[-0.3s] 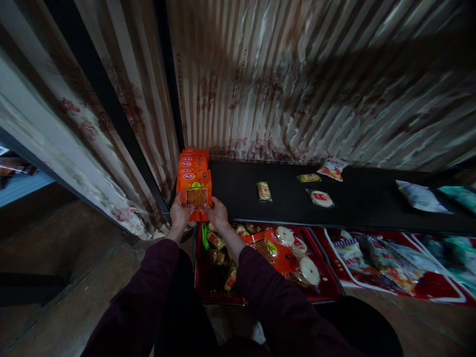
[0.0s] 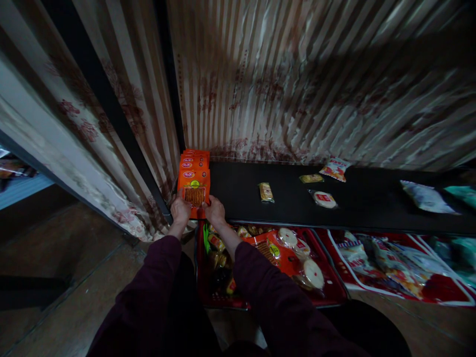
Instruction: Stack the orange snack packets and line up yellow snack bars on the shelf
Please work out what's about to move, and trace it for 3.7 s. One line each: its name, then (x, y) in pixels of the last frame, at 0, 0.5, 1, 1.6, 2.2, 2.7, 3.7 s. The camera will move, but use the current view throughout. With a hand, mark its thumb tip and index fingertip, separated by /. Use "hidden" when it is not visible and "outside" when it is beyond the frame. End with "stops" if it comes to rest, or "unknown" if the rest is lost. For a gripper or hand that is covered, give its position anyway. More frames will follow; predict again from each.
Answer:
orange snack packet: (194, 194) (193, 191) stops
left hand: (186, 202)/(184, 190) (184, 200)/(181, 188) (192, 196)/(188, 186) (195, 193)/(190, 183) (196, 180)/(189, 172) (197, 173)/(191, 166) (207, 179)/(206, 171)
right hand: (204, 204)/(205, 199) (203, 201)/(204, 195) (204, 193)/(210, 184) (206, 181)/(206, 179) (208, 171)/(211, 170) (206, 168)/(206, 166) (237, 189)/(231, 181)

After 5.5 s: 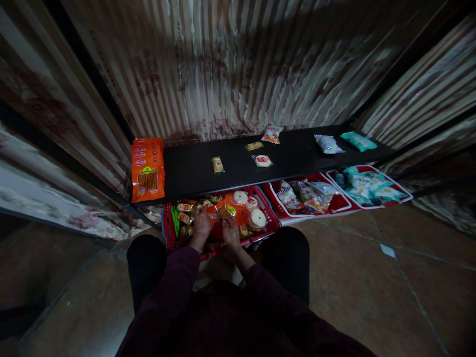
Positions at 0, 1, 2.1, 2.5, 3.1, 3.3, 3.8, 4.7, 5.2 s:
orange snack packet: (224, 215) (221, 220) (204, 214) (200, 210) (200, 206) (198, 205) (189, 208) (189, 212) (199, 218)
left hand: (205, 217)/(205, 207) (208, 227)/(206, 221) (194, 213)/(192, 213) (190, 212)/(189, 209) (193, 213)/(183, 199) (193, 212)/(190, 202) (181, 204)/(196, 204) (181, 208)/(192, 204) (185, 207)/(202, 207)
right hand: (225, 222)/(222, 219) (229, 217)/(229, 215) (218, 219)/(217, 218) (213, 221)/(214, 214) (215, 218)/(213, 208) (210, 217)/(209, 207) (194, 225)/(189, 211) (202, 219)/(197, 207) (214, 212)/(209, 203)

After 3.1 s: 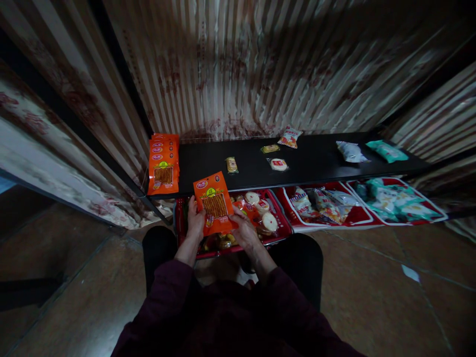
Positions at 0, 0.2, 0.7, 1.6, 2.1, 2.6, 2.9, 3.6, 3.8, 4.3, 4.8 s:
orange snack packet: (215, 203) (213, 202) (204, 205) (205, 209) (213, 215) (214, 217) (216, 212) (227, 212) (229, 213) (223, 208) (205, 203)
left hand: (206, 210)/(196, 196) (206, 209)/(204, 199) (196, 200)/(209, 201) (195, 203)/(205, 201) (199, 204)/(215, 205) (200, 204)/(214, 203) (205, 207)/(213, 203) (227, 219)/(227, 206) (228, 220)/(229, 206) (221, 216)/(216, 202) (197, 208)/(194, 199)
right hand: (229, 216)/(227, 207) (225, 215)/(223, 206) (208, 222)/(204, 208) (215, 216)/(211, 204) (227, 212)/(223, 201) (229, 216)/(220, 203) (225, 212)/(220, 203) (234, 210)/(224, 208) (232, 211)/(225, 208) (232, 204)/(226, 205) unknown

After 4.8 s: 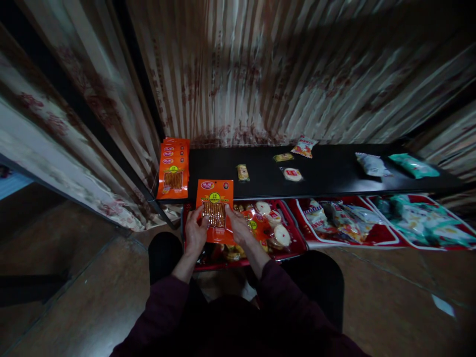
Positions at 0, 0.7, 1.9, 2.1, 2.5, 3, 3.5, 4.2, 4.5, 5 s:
orange snack packet: (215, 211) (189, 195) (175, 178) stops
left hand: (207, 216)/(204, 207) (178, 203)/(181, 193) (168, 188)/(167, 178) (168, 188)/(166, 178) (168, 187)/(166, 177) (178, 185)/(175, 175) stops

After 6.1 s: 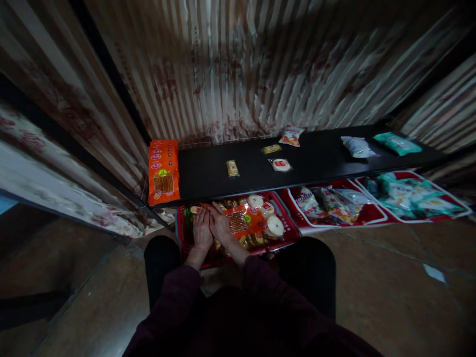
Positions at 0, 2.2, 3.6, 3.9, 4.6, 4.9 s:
orange snack packet: (239, 221) (236, 226) (234, 223) (229, 216) stops
left hand: (208, 220)/(209, 210) (222, 231)/(222, 224) (222, 223)/(219, 222) (216, 220)/(214, 218) (220, 221)/(218, 212) (225, 219)/(222, 211)
right hand: (212, 215)/(206, 206) (249, 225)/(250, 219) unknown

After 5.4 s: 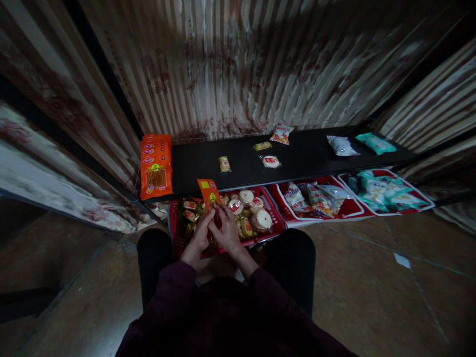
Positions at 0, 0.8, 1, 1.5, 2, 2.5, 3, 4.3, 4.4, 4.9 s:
orange snack packet: (211, 204) (209, 212) (209, 213) (209, 214) (213, 214) (217, 213) (219, 209) (194, 192) (190, 190) (176, 180)
left hand: (215, 211)/(217, 207) (201, 206)/(213, 207) (201, 207)/(212, 208) (201, 208)/(214, 207) (200, 207)/(214, 207) (217, 220)/(214, 204) (215, 219)/(211, 212) (185, 198)/(182, 192) (181, 195)/(179, 191) (166, 186)/(167, 181)
right hand: (210, 220)/(212, 204) (225, 213)/(224, 203) (225, 213)/(225, 203) (226, 217)/(219, 206) (218, 214)/(217, 207) (219, 217)/(216, 206) (229, 210)/(224, 210) (202, 199)/(200, 196) (199, 197)/(196, 194) (185, 187)/(182, 185)

